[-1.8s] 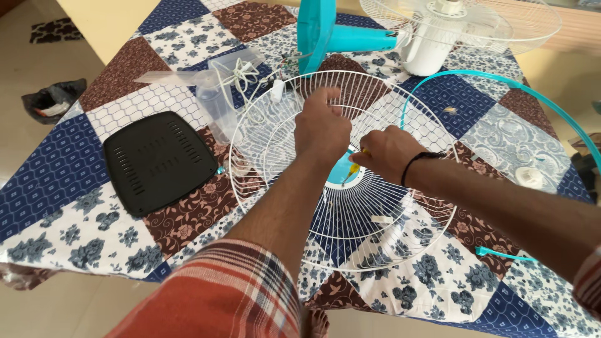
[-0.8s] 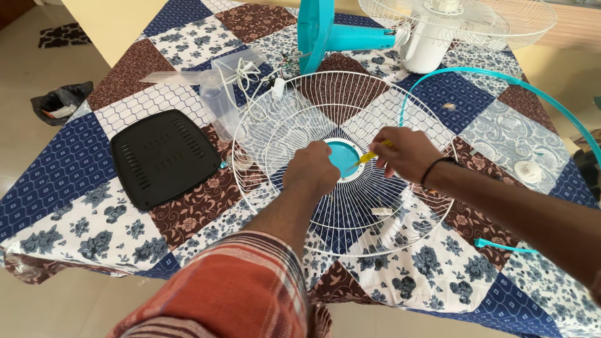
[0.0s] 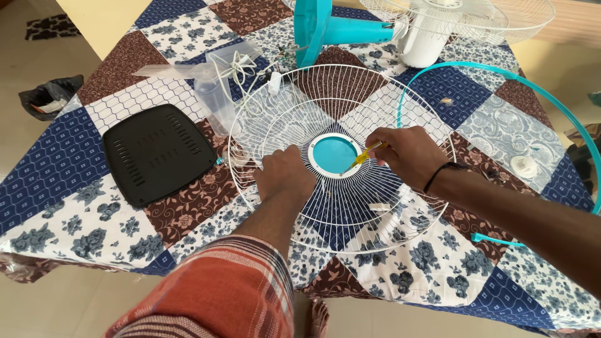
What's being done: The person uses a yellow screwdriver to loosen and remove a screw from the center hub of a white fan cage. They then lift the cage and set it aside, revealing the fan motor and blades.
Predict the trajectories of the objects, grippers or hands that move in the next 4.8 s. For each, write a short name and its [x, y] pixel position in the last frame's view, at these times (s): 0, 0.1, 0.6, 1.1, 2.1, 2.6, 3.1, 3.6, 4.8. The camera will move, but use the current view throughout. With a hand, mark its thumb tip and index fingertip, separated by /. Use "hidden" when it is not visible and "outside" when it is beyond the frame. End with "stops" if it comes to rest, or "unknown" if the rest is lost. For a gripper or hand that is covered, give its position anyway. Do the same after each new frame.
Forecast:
left hand: [304, 175]/[294, 161] [304, 176]/[294, 162] [300, 176]/[293, 166] [302, 174]/[296, 163] [324, 167]/[319, 147] [326, 166]/[326, 146] [317, 175]/[316, 155] [318, 182]/[319, 164] [322, 206]/[321, 192]
right hand: [373, 150]/[367, 149] [372, 151]/[367, 150] [373, 149]/[371, 148] [359, 149]/[366, 148] [353, 138]/[373, 146] [356, 146]/[360, 142] [354, 143]/[365, 147] [358, 144]/[366, 149] [372, 143]/[371, 155]

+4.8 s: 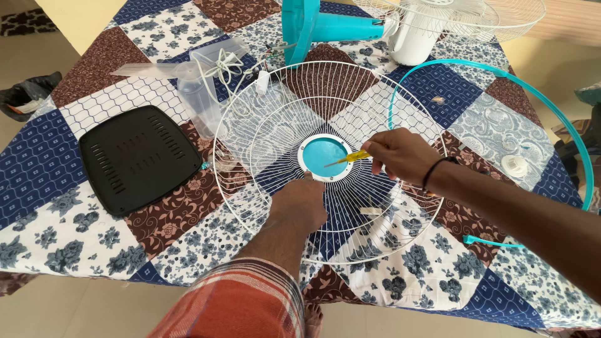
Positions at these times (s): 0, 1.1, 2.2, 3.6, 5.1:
yellow screwdriver: [357, 156] [359, 160] [356, 160] [367, 141] [353, 159]
left hand: [315, 212]/[314, 197] [310, 213]/[312, 187] [308, 214]/[311, 187] [312, 173]/[310, 153] [327, 215]/[325, 193]
right hand: [366, 146]/[365, 158] [370, 154]/[360, 152] [366, 153]/[357, 151] [379, 140]/[370, 132] [361, 155]/[351, 153]

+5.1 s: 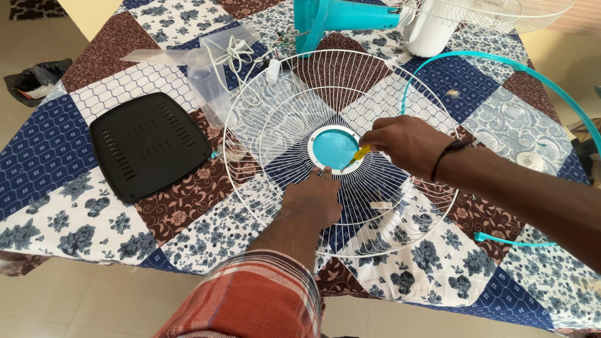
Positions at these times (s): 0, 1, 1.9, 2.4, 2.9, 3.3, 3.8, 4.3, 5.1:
left hand: [334, 208]/[333, 186] [316, 174]/[312, 166] [300, 188]/[306, 173] [306, 188]/[315, 171] [314, 200]/[317, 184] [315, 205]/[315, 191] [313, 205]/[313, 192] [311, 208]/[311, 196] [304, 210]/[308, 197]
right hand: [371, 148]/[361, 145] [364, 143]/[383, 148] [366, 152]/[365, 144] [363, 153]/[359, 146] [367, 156]/[360, 149] [370, 158]/[364, 150] [372, 161]/[365, 152] [372, 153]/[365, 148] [373, 156]/[365, 149]

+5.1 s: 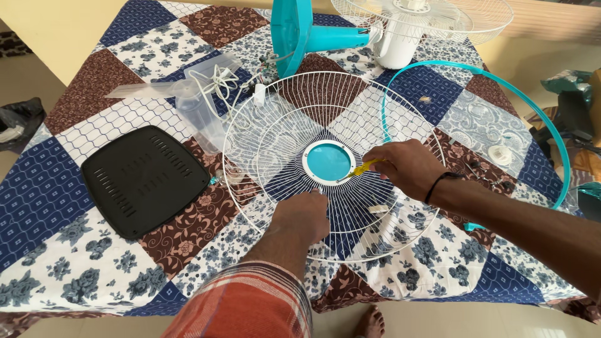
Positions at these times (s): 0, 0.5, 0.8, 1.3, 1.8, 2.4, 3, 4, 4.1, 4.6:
yellow screwdriver: [362, 168] [356, 165] [356, 164] [359, 162] [357, 162] [358, 163] [357, 160] hidden hidden [343, 167]
left hand: [315, 223]/[315, 210] [313, 222]/[313, 209] [308, 220]/[305, 208] [309, 217]/[304, 206] [310, 217]/[304, 206] [309, 217]/[303, 207] [308, 217]/[302, 208] [321, 209]/[316, 200] stops
right hand: [373, 165]/[364, 159] [362, 161]/[358, 158] [361, 156]/[359, 155] [364, 155]/[362, 154] [367, 155]/[362, 153] [367, 158]/[363, 155] [361, 155]/[359, 153] [328, 162]/[345, 164] [327, 161]/[344, 166] [333, 156]/[354, 161]

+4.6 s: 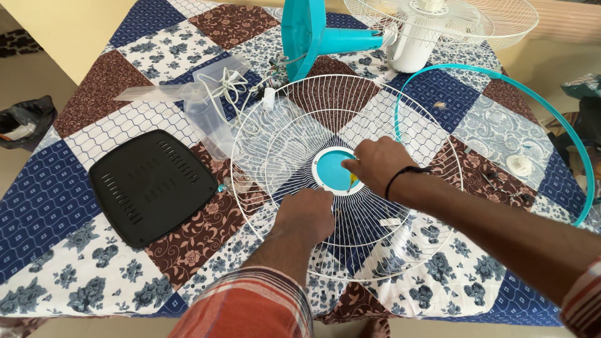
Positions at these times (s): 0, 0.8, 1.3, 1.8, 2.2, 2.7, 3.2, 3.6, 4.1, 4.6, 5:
yellow screwdriver: [354, 177] [364, 174] [364, 180] [368, 175] [367, 175] [376, 172] [376, 177] [373, 178] [361, 173] [363, 176] [366, 178]
left hand: [327, 217]/[322, 207] [321, 217]/[320, 207] [327, 219]/[322, 208] [326, 220]/[324, 211] [325, 227]/[324, 216] [318, 229]/[323, 218] [318, 231]/[320, 218] [317, 230]/[319, 215] [320, 228]/[323, 216] [321, 229]/[325, 218] [324, 222]/[327, 214]
right hand: [344, 165]/[366, 171] [367, 166]/[369, 168] [364, 170]/[373, 175] [364, 181]/[369, 174] [367, 178]/[368, 176] [381, 171]/[379, 168] [380, 178]/[377, 173] [379, 181]/[375, 176] [362, 172]/[363, 172] [362, 171]/[373, 174] [367, 170]/[379, 175]

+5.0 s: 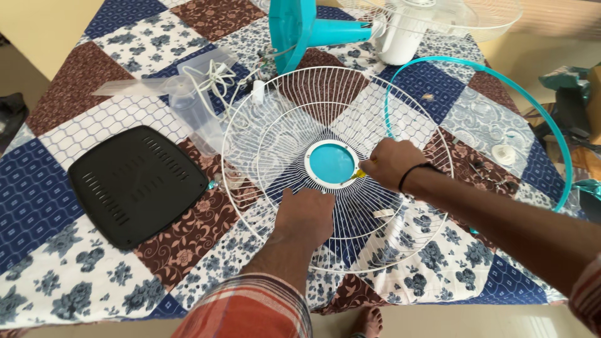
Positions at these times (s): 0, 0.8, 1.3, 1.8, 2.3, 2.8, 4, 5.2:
yellow screwdriver: [361, 173] [438, 111] [429, 153] [454, 188] [422, 137] [407, 140] [390, 148] [390, 146]
white wire fan cage with teal hub: [332, 164] [332, 164] [331, 174] [355, 163] [336, 166] stops
left hand: [321, 218]/[324, 210] [339, 174]/[327, 161] [377, 148]/[348, 124] [383, 164]/[374, 124] [368, 144]/[347, 149] [370, 142]/[334, 117] [327, 186]/[329, 169] [335, 194]/[334, 177]
right hand: [362, 165]/[373, 170] [453, 111]/[448, 112] [440, 154]/[431, 148] [468, 187]/[454, 189] [435, 135]/[428, 126] [419, 139]/[416, 128] [405, 143]/[397, 138] [401, 144]/[396, 137]

